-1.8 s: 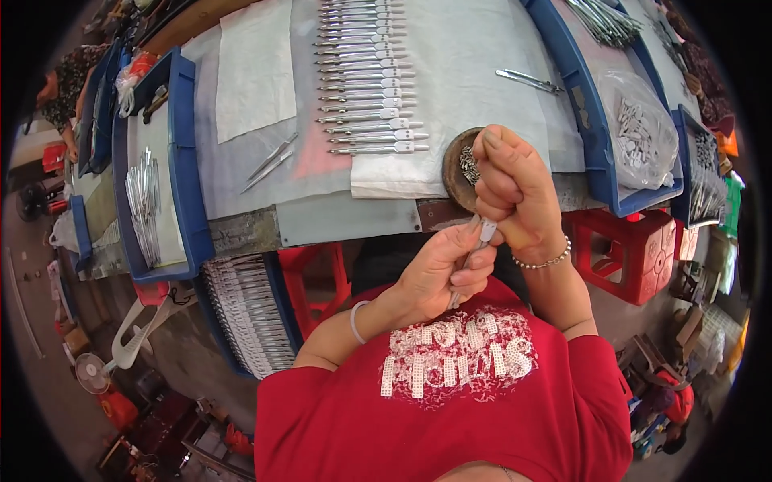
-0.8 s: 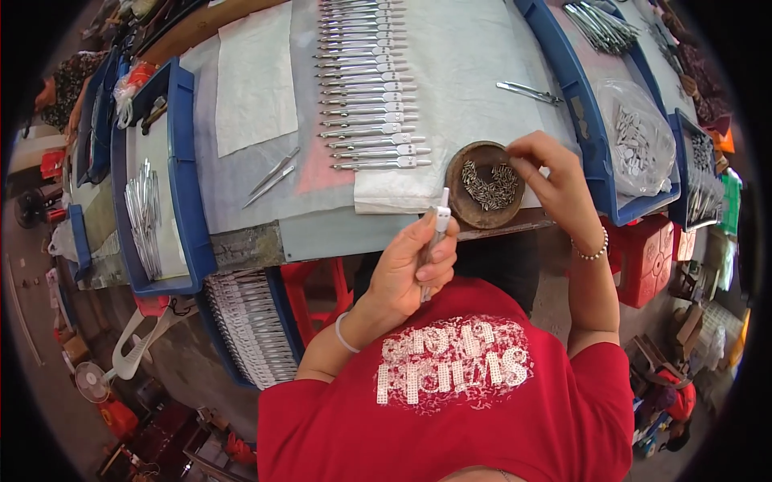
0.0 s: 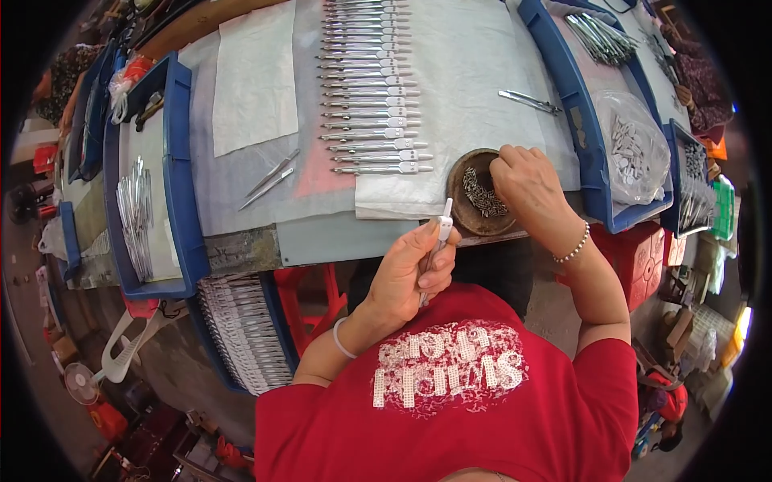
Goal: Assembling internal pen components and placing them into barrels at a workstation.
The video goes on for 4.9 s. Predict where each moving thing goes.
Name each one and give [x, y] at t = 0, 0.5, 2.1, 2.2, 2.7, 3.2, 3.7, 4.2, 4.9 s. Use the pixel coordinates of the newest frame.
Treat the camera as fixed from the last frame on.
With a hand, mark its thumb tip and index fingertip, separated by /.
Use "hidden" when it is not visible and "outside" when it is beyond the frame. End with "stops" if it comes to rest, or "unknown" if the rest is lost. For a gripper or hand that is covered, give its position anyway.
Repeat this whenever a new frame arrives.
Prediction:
metal compass-like assembly with white cap: [435, 248] [439, 244] [474, 261] [473, 259] [453, 253] [451, 250] stops
left hand: [428, 224]/[453, 237] [434, 222]/[455, 231] [474, 249]/[489, 259] [472, 246]/[488, 257] [447, 233]/[473, 248] [446, 230]/[469, 242] [447, 229]/[469, 242] unknown
right hand: [504, 179]/[506, 179] [516, 192]/[516, 186] [485, 248]/[479, 245] [492, 233]/[486, 229] [504, 180]/[506, 177] [499, 180]/[507, 175] [500, 178]/[508, 174] [502, 176]/[511, 174] [482, 234]/[477, 224]

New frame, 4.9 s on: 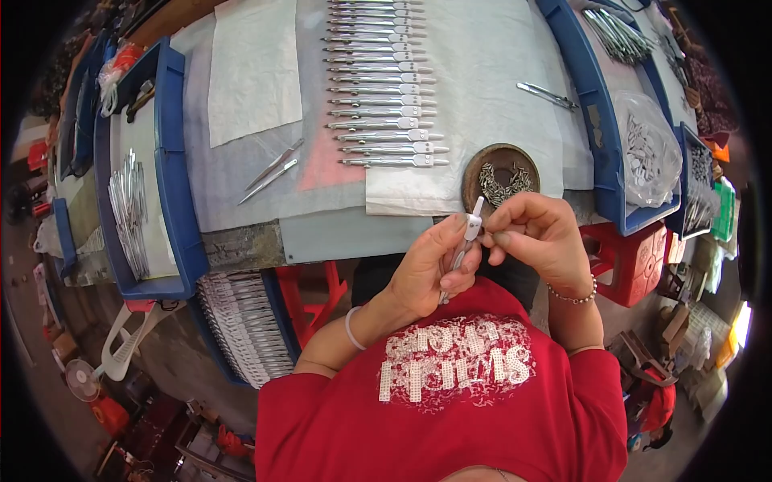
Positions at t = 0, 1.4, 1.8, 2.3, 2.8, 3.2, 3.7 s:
metal compass-like assembly with white cap: [463, 247] [474, 280] [459, 288] [452, 284] [419, 295] [352, 141] outside
left hand: [453, 218]/[480, 235] [467, 237]/[491, 253] [465, 238]/[485, 260] [461, 228]/[485, 248] [452, 225]/[466, 237] [313, 164]/[337, 134] [247, 220]/[245, 202]
right hand: [501, 235]/[497, 225] [518, 153]/[506, 172] [487, 160]/[479, 176] [492, 153]/[484, 168] [471, 271]/[463, 257] [442, 112]/[425, 104] outside

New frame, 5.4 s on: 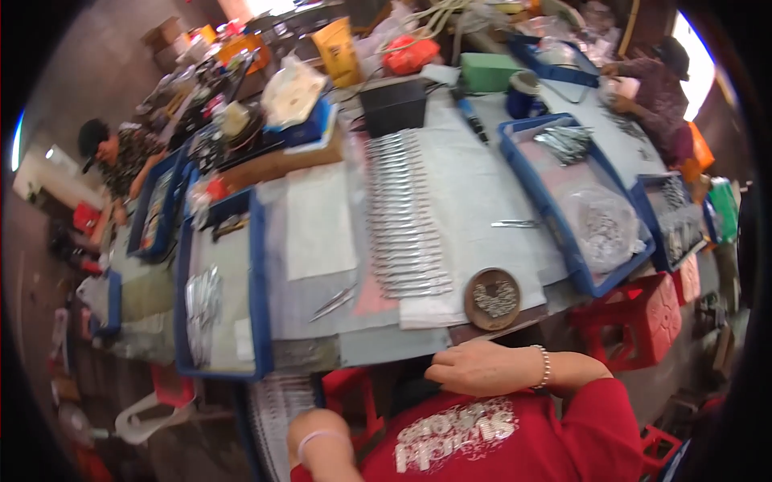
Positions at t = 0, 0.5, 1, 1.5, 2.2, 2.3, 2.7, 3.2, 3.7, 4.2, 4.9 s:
pointed silver metal leg: [334, 299] [344, 285] [359, 299] [379, 317] [454, 351] [455, 350] [454, 346] [453, 330] [437, 326] [413, 345] [458, 321]
flat silver metal leg: [514, 224] [514, 224] [514, 224] [514, 224] [514, 224] [514, 224] [514, 224] [514, 224] [508, 221] [508, 221] [479, 328]
left hand: outside [346, 289]/[339, 282] [353, 280]/[345, 278] [371, 317]/[364, 311] [456, 356]/[454, 349] [456, 353]/[455, 349] [456, 343]/[454, 344] [455, 329]/[454, 330] [435, 327]/[429, 325] [415, 349]/[417, 338] [457, 329]/[459, 320]
right hand: [448, 387]/[448, 376] [459, 375]/[457, 364] [454, 377]/[450, 365] [432, 346]/[420, 332] [457, 325]/[454, 328] [455, 326]/[453, 329] unknown

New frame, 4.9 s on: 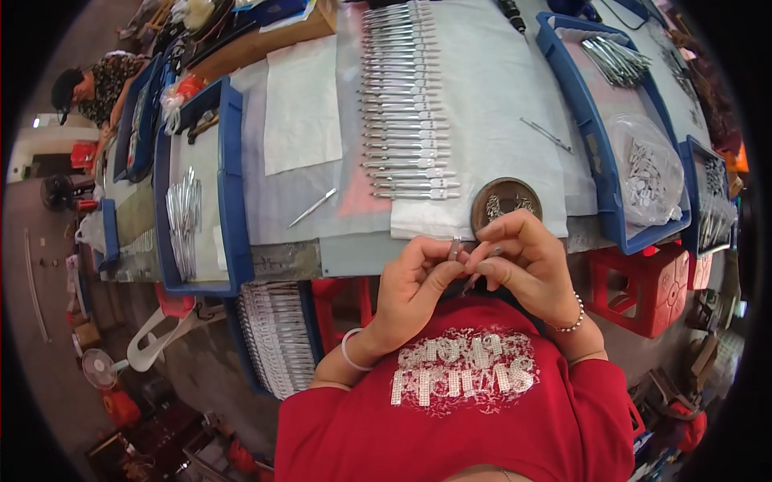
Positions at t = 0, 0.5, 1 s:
pointed silver metal leg: [455, 253] [476, 263] [478, 274]
left hand: [452, 265]/[456, 252] [465, 280]/[469, 269] [467, 292]/[471, 281]
right hand: [484, 261]/[485, 237] [472, 272]/[478, 255] [474, 284]/[478, 274]

